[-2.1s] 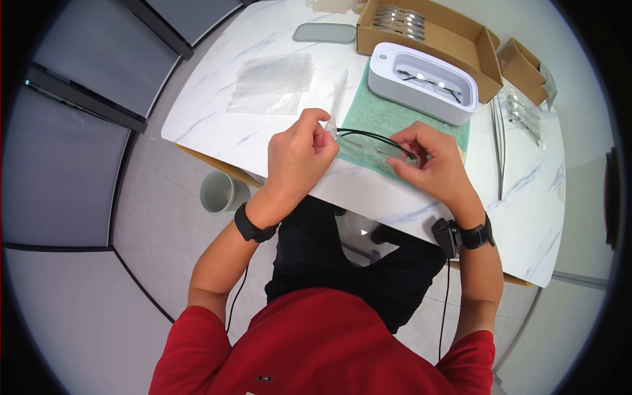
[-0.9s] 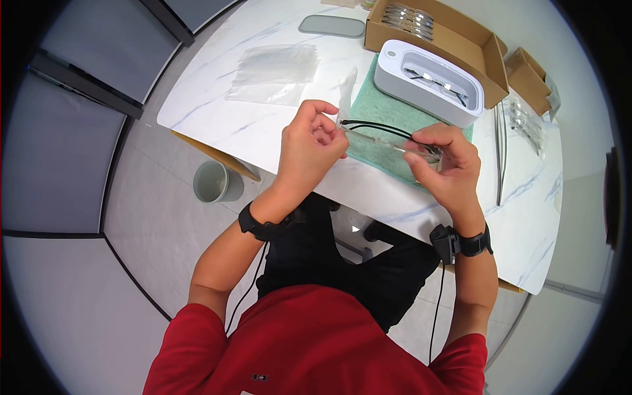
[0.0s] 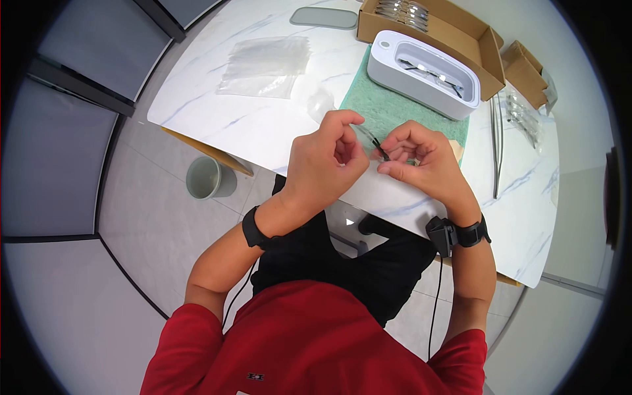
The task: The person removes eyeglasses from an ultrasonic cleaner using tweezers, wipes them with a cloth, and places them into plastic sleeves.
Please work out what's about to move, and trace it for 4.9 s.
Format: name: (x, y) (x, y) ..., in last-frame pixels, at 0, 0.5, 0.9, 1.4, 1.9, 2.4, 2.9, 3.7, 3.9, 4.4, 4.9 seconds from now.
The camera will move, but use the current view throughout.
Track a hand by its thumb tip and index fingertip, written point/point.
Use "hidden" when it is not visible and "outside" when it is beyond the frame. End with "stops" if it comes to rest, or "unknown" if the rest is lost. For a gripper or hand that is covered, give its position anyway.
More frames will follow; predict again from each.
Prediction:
black-armed eyeglasses: (367, 141) (365, 138) (352, 129) (365, 143) (355, 138) (354, 131) (364, 128) (379, 146) (378, 155) (531, 134) (528, 137)
clear plastic sleeve: (328, 109) (330, 113) (341, 126) (367, 144) (361, 141) (357, 134) (367, 130) (385, 151) (385, 159) (530, 135) (528, 139)
left hand: (356, 149)/(356, 120) (365, 145)/(366, 117) (385, 162)/(401, 140) (376, 163)/(377, 130) (322, 126)/(329, 119) (317, 124)/(323, 113) (303, 115)/(329, 115) (342, 143)/(351, 135) (352, 150)/(360, 139) (389, 175)/(394, 155) (381, 177)/(384, 173)
right hand: (381, 169)/(385, 151) (383, 161)/(390, 150) (389, 154)/(394, 144) (392, 146)/(400, 136) (401, 139)/(403, 132) (401, 129)/(405, 127) (414, 122)/(415, 111) (412, 142)/(407, 137) (420, 155)/(415, 150) (552, 164)/(553, 156) (545, 151)/(544, 148)

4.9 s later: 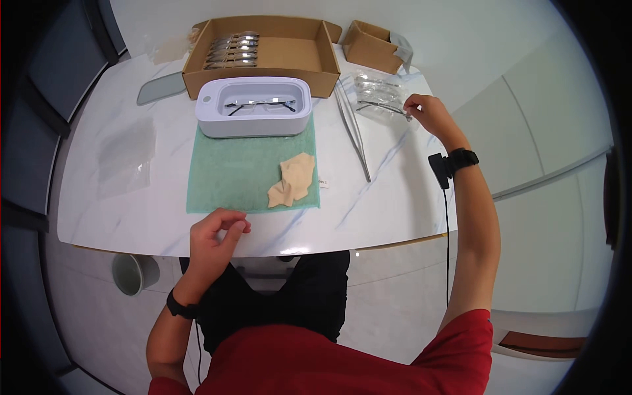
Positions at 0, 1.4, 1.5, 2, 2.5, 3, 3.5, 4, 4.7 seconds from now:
long metal tweezers: (354, 130) (354, 130) (354, 130) (354, 130) (354, 130) (354, 130) (354, 130) (355, 129) (373, 98)
right hand: (410, 109)/(408, 106) (404, 99)/(402, 92) (400, 94)/(402, 89) (328, 87)/(335, 107) (329, 102)/(330, 107) (344, 102)/(354, 106) (347, 122)/(362, 117) (353, 134)/(361, 130) (374, 88)/(370, 87)

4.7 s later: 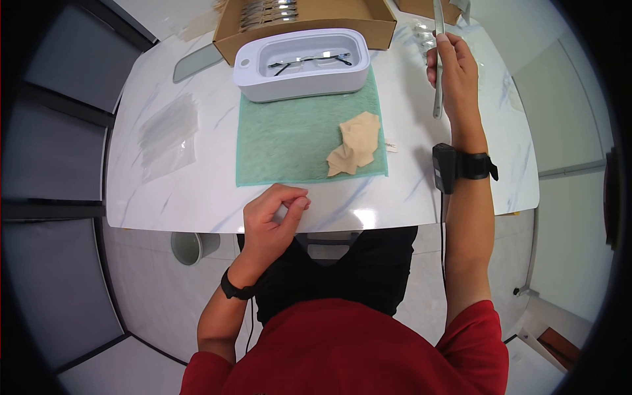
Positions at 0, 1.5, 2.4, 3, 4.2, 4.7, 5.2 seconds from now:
long metal tweezers: (439, 47) (417, 41) (406, 45) (398, 48) (382, 60) stops
right hand: (438, 36)/(433, 35) (421, 39)/(407, 26) unknown

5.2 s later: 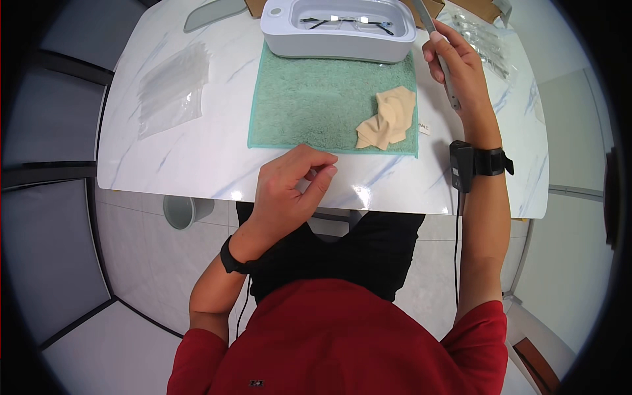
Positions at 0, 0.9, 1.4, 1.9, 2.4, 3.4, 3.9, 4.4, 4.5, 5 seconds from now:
long metal tweezers: (434, 38) (435, 37) (433, 37) (432, 38) (430, 40) (428, 40) (427, 42) (429, 47) (429, 48) (434, 59)
right hand: (435, 36)/(426, 23) (435, 36)/(427, 22) (434, 37)/(425, 22) (433, 37)/(423, 23) (428, 38)/(420, 23) (425, 39)/(417, 28) (425, 39)/(417, 27) (423, 39)/(418, 27) (423, 39)/(417, 27) (421, 33)/(418, 23)

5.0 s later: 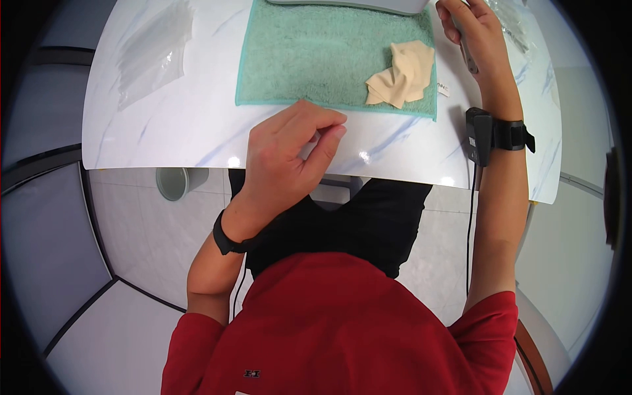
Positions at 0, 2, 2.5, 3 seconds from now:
left hand: (337, 128)/(337, 124) (339, 111)/(340, 105) stops

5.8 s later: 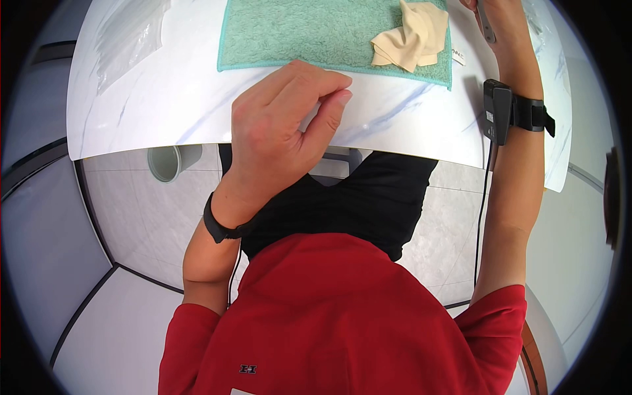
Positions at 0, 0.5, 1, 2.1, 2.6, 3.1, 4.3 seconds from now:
long metal tweezers: (482, 15) (482, 16) (483, 18) hidden (485, 24) (486, 24) (486, 30)

